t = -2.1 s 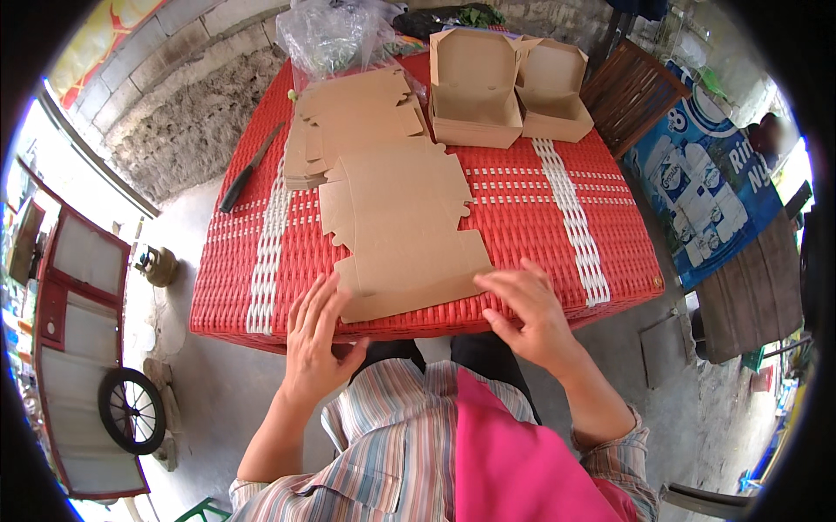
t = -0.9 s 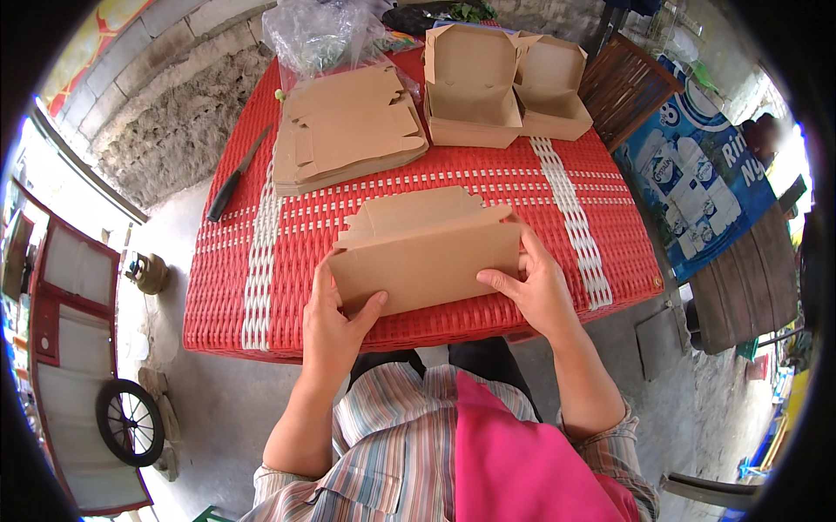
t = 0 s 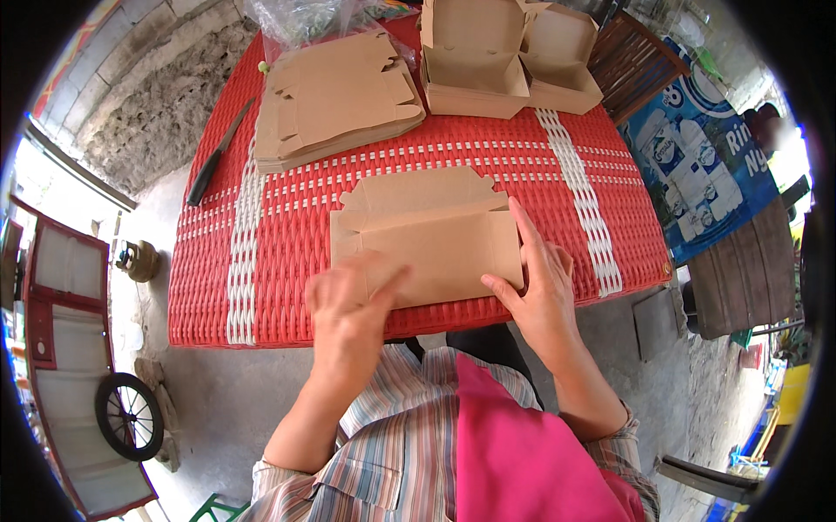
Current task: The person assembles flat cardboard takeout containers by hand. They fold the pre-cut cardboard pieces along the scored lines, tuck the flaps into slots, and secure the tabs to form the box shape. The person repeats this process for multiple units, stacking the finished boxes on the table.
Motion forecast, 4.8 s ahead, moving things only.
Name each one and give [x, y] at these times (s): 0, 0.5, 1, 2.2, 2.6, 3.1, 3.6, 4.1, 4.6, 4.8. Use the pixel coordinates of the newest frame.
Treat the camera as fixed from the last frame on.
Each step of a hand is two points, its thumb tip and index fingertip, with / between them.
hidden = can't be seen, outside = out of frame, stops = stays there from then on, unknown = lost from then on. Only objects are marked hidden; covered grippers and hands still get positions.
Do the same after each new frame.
flat brown cardboard box blank: [425, 239] [424, 240] [425, 242] [415, 281] [418, 251] [415, 244] [415, 248] [415, 242] [437, 298] [435, 298]
left hand: [381, 299]/[385, 256] [407, 348]/[423, 303] [363, 355]/[381, 306] [351, 339]/[355, 309] [372, 291]/[307, 231] [388, 331]/[401, 298] [376, 350]/[395, 313] [342, 324]/[316, 287] [352, 351]/[360, 323] [355, 358]/[369, 334]
right hand: [495, 281]/[512, 207] [437, 330]/[436, 296] [486, 309]/[481, 293] [489, 326]/[484, 311] [478, 284]/[496, 282] [447, 325]/[436, 298] [454, 328]/[449, 307] [494, 301]/[507, 273] [500, 329]/[488, 306] [500, 330]/[495, 303]

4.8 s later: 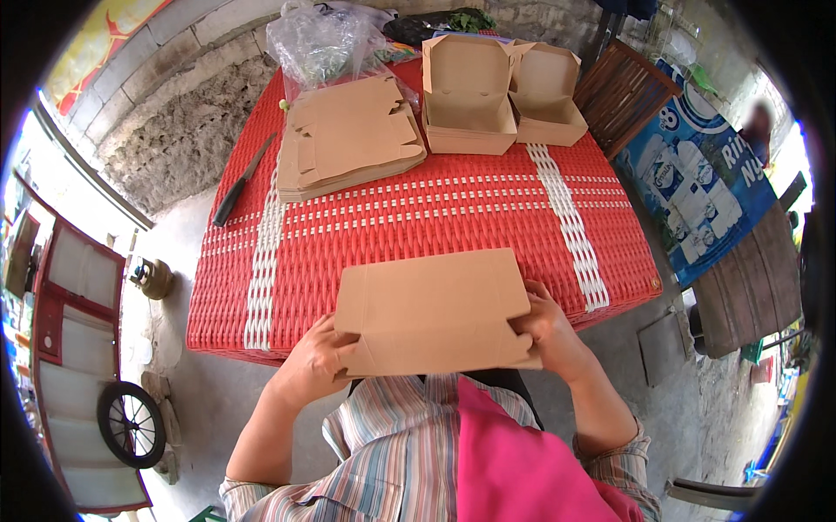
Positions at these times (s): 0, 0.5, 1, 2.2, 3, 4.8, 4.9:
flat brown cardboard box blank: [434, 315] [423, 236] [439, 262] [426, 250] [423, 251] [406, 226] [393, 248]
left hand: [360, 369]/[373, 346] [379, 280]/[340, 238] [377, 308]/[355, 261] [445, 354]/[438, 303] [410, 366]/[416, 321] [344, 298]/[328, 268] [352, 317]/[281, 290]
right hand: [494, 344]/[488, 319] [481, 270]/[501, 225] [496, 301]/[496, 274] [494, 291]/[514, 243] [467, 334]/[465, 317] [465, 296]/[464, 283] [470, 296]/[466, 285]

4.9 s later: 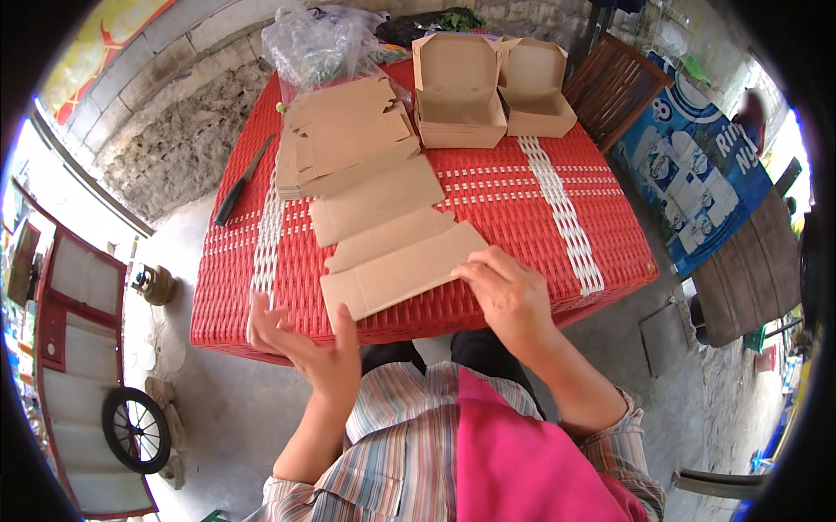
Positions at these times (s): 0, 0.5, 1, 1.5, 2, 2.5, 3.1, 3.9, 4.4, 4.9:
flat brown cardboard box blank: [389, 238] [385, 220] [410, 233] [400, 235] [404, 237] [400, 241] [399, 239] [396, 244] [417, 259] [433, 241]
left hand: [351, 306]/[282, 281] [392, 324]/[395, 318] [384, 320]/[388, 313] [376, 313]/[353, 297] [362, 308]/[316, 271] [349, 317]/[328, 283] [354, 304]/[339, 275] [359, 313]/[363, 301] [353, 341]/[376, 339] [340, 315]/[357, 279]
right hand: [465, 282]/[460, 272] [459, 298]/[459, 288] [442, 318]/[436, 291] [436, 312]/[432, 304] [444, 311]/[445, 308] [458, 301]/[458, 293] [453, 289]/[459, 284] [455, 299]/[458, 295] [502, 243]/[501, 223] [511, 233]/[511, 200]

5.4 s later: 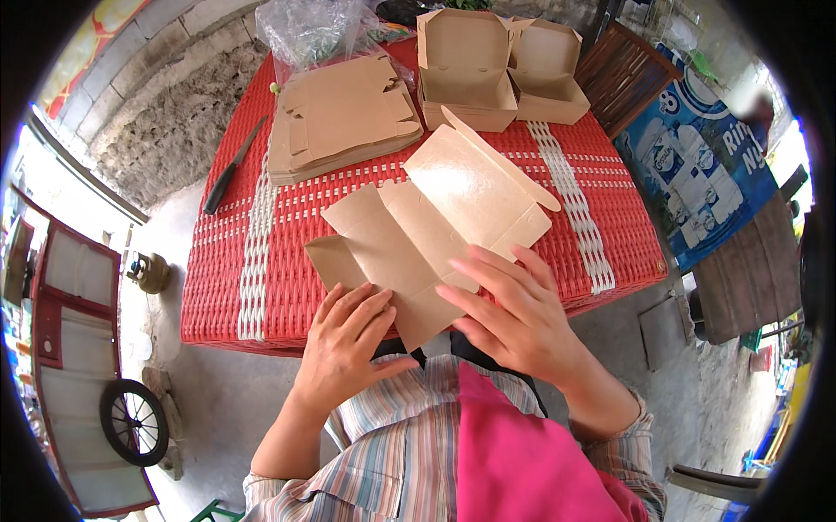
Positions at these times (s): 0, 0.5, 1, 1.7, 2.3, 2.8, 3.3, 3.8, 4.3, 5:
flat brown cardboard box blank: [425, 232] [416, 240] [413, 237] [408, 245] [403, 245] [405, 242] [407, 245] [406, 244] [395, 248] [387, 249]
left hand: [401, 352]/[390, 316] [380, 328]/[361, 319] [368, 296]/[356, 281] [366, 340]/[360, 309] [366, 333]/[359, 323] [370, 324]/[363, 311] [373, 349]/[373, 317] [367, 354]/[366, 320] [323, 343]/[327, 311] [431, 288]/[431, 280]
right hand: [465, 325]/[453, 281] [453, 315]/[441, 299] [434, 274]/[430, 261] [437, 322]/[411, 284] [419, 307]/[418, 293] [410, 314]/[400, 295] [425, 332]/[404, 310] [436, 327]/[410, 299] [471, 322]/[461, 284] [481, 287]/[471, 272]

